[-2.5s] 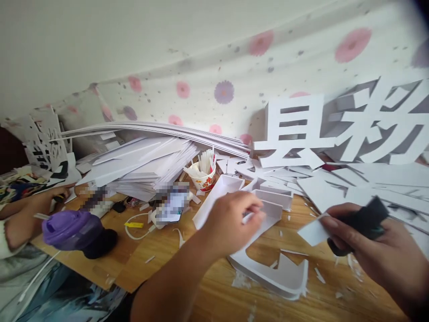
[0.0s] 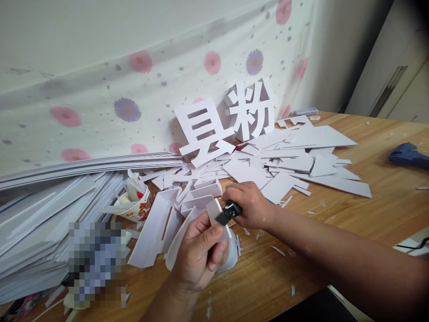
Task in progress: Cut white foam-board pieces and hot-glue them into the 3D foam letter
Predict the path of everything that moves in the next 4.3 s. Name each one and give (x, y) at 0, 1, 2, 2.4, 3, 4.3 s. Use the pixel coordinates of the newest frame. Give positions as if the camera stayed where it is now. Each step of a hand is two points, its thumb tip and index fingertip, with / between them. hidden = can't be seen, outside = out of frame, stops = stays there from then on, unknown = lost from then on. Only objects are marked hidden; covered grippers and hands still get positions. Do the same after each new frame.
small white foam-board piece: (216, 216) (217, 219) (208, 199) (204, 198) (206, 204) (211, 205)
black utility knife: (229, 212) (229, 213) (237, 178) (228, 207) (225, 216) (226, 206)
left hand: (219, 224)/(222, 232) (220, 228)/(223, 236) (213, 203)/(210, 222) (211, 204)/(204, 216) (213, 209)/(203, 224) (218, 214)/(210, 232)
right hand: (230, 207)/(228, 207) (231, 210)/(227, 208) (226, 182)/(229, 185) (228, 208)/(222, 207) (227, 209)/(225, 210) (229, 204)/(225, 202)

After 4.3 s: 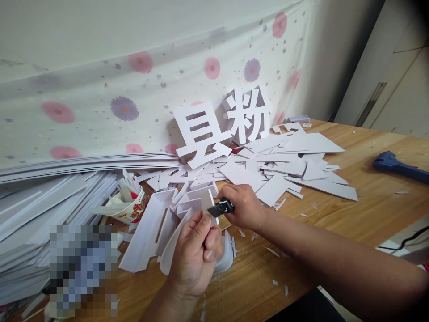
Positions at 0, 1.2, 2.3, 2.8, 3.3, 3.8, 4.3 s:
small white foam-board piece: (208, 206) (213, 212) (218, 227) (219, 241) (220, 234) (218, 232) (225, 229)
black utility knife: (222, 207) (225, 198) (216, 208) stops
left hand: (215, 214)/(206, 233) (219, 218)/(209, 236) (204, 224)/(207, 233) (210, 287)/(230, 279) (205, 247)/(220, 244) (205, 225)/(207, 233) (217, 234)/(223, 233)
right hand: (225, 205)/(221, 204) (224, 199)/(222, 197) (222, 219)/(229, 223) (223, 226)/(230, 229) (227, 228)/(230, 230) (222, 221)/(223, 227) (229, 203)/(227, 209)

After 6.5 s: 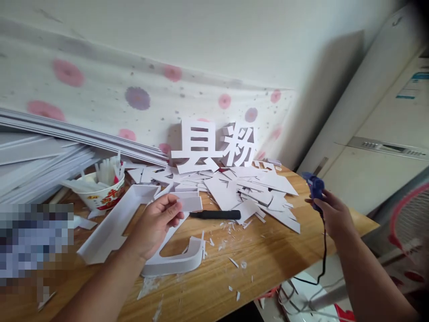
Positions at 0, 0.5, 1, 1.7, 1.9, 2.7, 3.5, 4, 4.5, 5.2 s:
small white foam-board piece: (183, 216) (178, 200) (180, 199) (177, 197) (176, 197) (171, 193) (167, 201) (168, 201) (171, 197) (174, 195)
blue hot glue gun: (315, 187) (224, 182) (223, 196) (224, 197) (223, 196) (225, 196) (214, 204) (213, 204) (215, 203) (218, 199)
left hand: (185, 203)/(181, 206) (173, 196)/(173, 197) (173, 196)/(175, 196) (170, 195)/(170, 195) (168, 194)/(168, 194) (167, 193)/(164, 196) (168, 197)/(172, 198) (167, 199)/(172, 200) (165, 197)/(170, 198) (163, 197)/(167, 196)
right hand: (313, 191)/(311, 190) (211, 199)/(212, 196) (211, 206)/(213, 211) (212, 206)/(214, 213) (212, 207)/(213, 213) (213, 207)/(215, 207) (208, 212)/(215, 214) (207, 212)/(216, 214) (209, 211)/(218, 213) (213, 208)/(220, 208)

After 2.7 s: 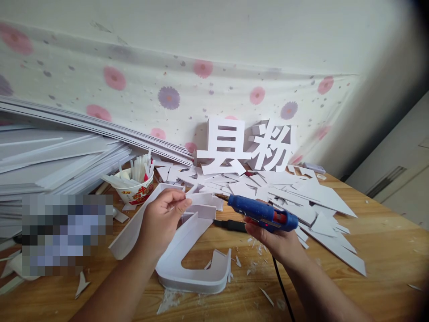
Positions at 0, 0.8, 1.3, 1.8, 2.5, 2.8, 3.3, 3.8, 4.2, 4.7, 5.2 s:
small white foam-board piece: (196, 199) (192, 209) (193, 209) (196, 204) (199, 202) (199, 202) (200, 202) (201, 201) (206, 209) (223, 244) (226, 247)
blue hot glue gun: (262, 213) (247, 220) (245, 219) (246, 218) (250, 212) (250, 212) (249, 213) (250, 211) (272, 195) (283, 189) (280, 190)
left hand: (193, 199)/(189, 202) (193, 204)/(197, 206) (192, 206)/(198, 208) (190, 203)/(195, 205) (188, 203)/(192, 202) (188, 203)/(192, 202) (188, 202)/(193, 203) (187, 203)/(192, 202) (195, 207)/(197, 210) (217, 238)/(215, 247) (223, 239)/(221, 250)
right hand: (247, 225)/(249, 225) (239, 229)/(247, 234) (237, 228)/(248, 234) (239, 227)/(251, 231) (244, 223)/(252, 224) (245, 224)/(254, 226) (244, 224)/(253, 226) (246, 223)/(251, 223) (259, 206)/(261, 203) (264, 200)/(267, 199) (261, 202)/(264, 198)

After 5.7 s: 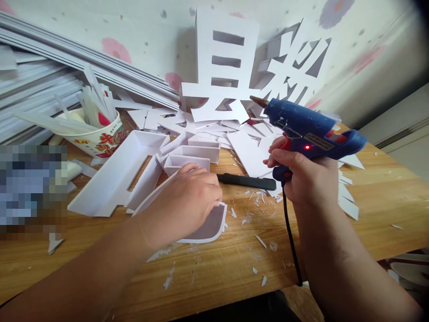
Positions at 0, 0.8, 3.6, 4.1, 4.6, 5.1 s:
blue hot glue gun: (310, 132) (308, 133) hidden hidden (303, 139) (312, 139)
left hand: (217, 196)/(213, 208) (217, 196)/(215, 210) (196, 210)/(201, 223) (192, 215)/(201, 223) (196, 210)/(201, 221) (203, 207)/(208, 214)

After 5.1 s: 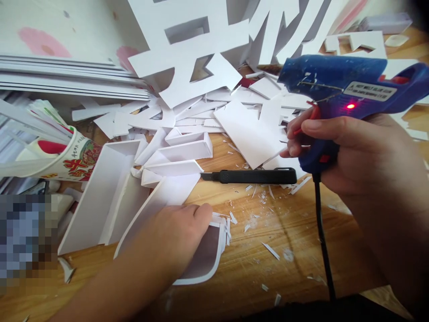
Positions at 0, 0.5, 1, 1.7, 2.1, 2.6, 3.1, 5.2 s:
blue hot glue gun: (349, 92) (344, 90) (346, 93) outside outside hidden hidden hidden
left hand: (192, 222)/(202, 225) (137, 219)/(145, 239) (138, 233)/(148, 243) (143, 224)/(162, 200) (134, 269)/(147, 226) (116, 281)/(147, 200) (123, 266)/(147, 203) (162, 221)/(184, 193)
right hand: (302, 127)/(306, 122) (305, 129)/(309, 124) (305, 133)/(309, 127) outside outside unknown

